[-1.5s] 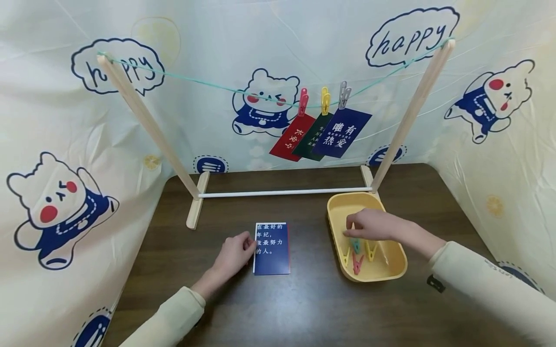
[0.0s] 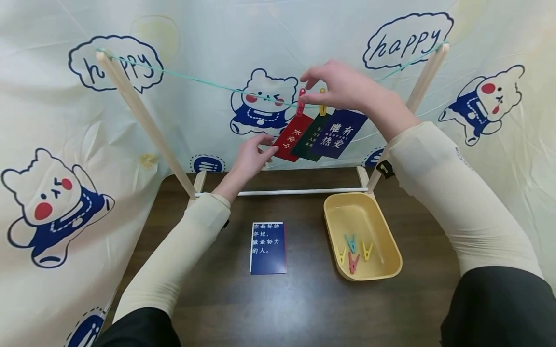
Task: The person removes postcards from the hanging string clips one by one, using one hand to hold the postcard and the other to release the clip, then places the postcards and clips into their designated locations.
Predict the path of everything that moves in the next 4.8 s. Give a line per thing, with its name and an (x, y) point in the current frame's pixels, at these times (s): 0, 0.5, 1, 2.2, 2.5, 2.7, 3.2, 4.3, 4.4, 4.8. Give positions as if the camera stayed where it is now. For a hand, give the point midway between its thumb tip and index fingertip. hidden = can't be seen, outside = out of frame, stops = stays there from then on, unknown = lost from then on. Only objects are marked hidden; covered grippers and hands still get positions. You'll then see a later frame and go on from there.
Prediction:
red postcard: (292, 138) (292, 139) (290, 140) (283, 144) (277, 147) (274, 151) (266, 172) (267, 239) (267, 241) (267, 244)
red clothespin: (301, 101) (302, 102) (302, 102) (306, 92) (306, 89) (308, 90) (316, 104) (344, 214) (346, 223) (361, 254)
left hand: (268, 143) (272, 145) (270, 144) (260, 149) (254, 153) (250, 158) (242, 180) (245, 248) (245, 251) (244, 256)
right hand: (293, 90) (292, 94) (293, 101) (301, 86) (304, 82) (306, 83) (314, 98) (337, 213) (338, 223) (352, 251)

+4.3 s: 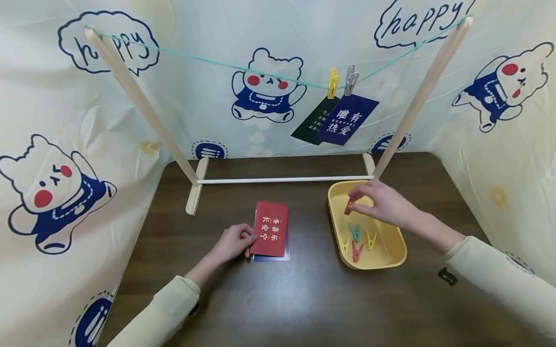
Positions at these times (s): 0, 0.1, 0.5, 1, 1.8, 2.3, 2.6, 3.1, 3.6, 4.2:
red postcard: (270, 229) (270, 231) (268, 235) (270, 235) (273, 237) (273, 244) stops
red clothespin: (350, 205) (352, 214) (366, 246) (368, 252) stops
left hand: (248, 238) (248, 241) (247, 246) (248, 247) (249, 248) (253, 204) (269, 167) (286, 127) (300, 129) (294, 128)
right hand: (343, 204) (343, 214) (357, 242) (358, 244) (349, 236) (351, 193) (347, 147) (323, 70) stops

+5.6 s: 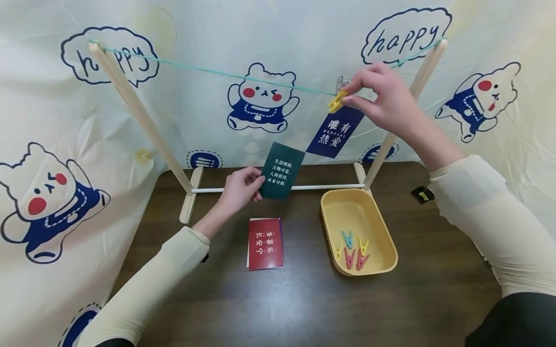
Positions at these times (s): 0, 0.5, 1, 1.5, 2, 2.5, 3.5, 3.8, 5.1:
dark green postcard: (281, 171) (270, 207) (267, 234) (264, 241) (265, 241) (265, 242) stops
yellow clothespin: (337, 101) (346, 166) (345, 215) (353, 242) (354, 246) (357, 251) stops
left hand: (257, 178) (248, 213) (246, 240) (242, 250) (242, 251) (243, 250) (274, 175) (291, 156) (314, 130)
right hand: (336, 98) (345, 166) (338, 216) (346, 237) (348, 237) (346, 237) (356, 143) (349, 103) (336, 88)

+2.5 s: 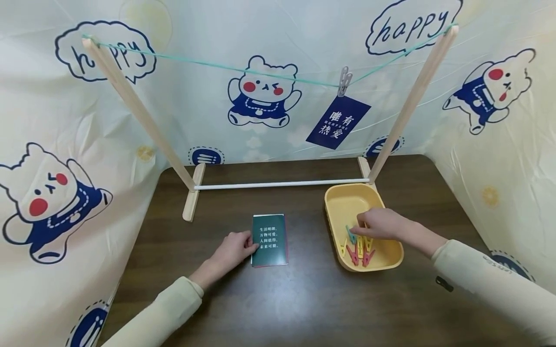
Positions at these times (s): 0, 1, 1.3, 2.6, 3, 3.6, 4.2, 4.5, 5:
navy postcard with large characters: (338, 122) (338, 122) (338, 122) (338, 128) (336, 129) (325, 138) (313, 151) (306, 161) (294, 182)
grey clothespin: (344, 81) (344, 81) (344, 81) (348, 88) (349, 85) (346, 70) (347, 60) (346, 74) (348, 132)
left hand: (246, 247) (276, 172) (294, 152) (317, 125) (314, 126) (304, 135) (292, 149) (285, 158) (273, 180)
right hand: (350, 233) (361, 138) (354, 96) (340, 80) (342, 77) (344, 60) (348, 50) (349, 66) (348, 127)

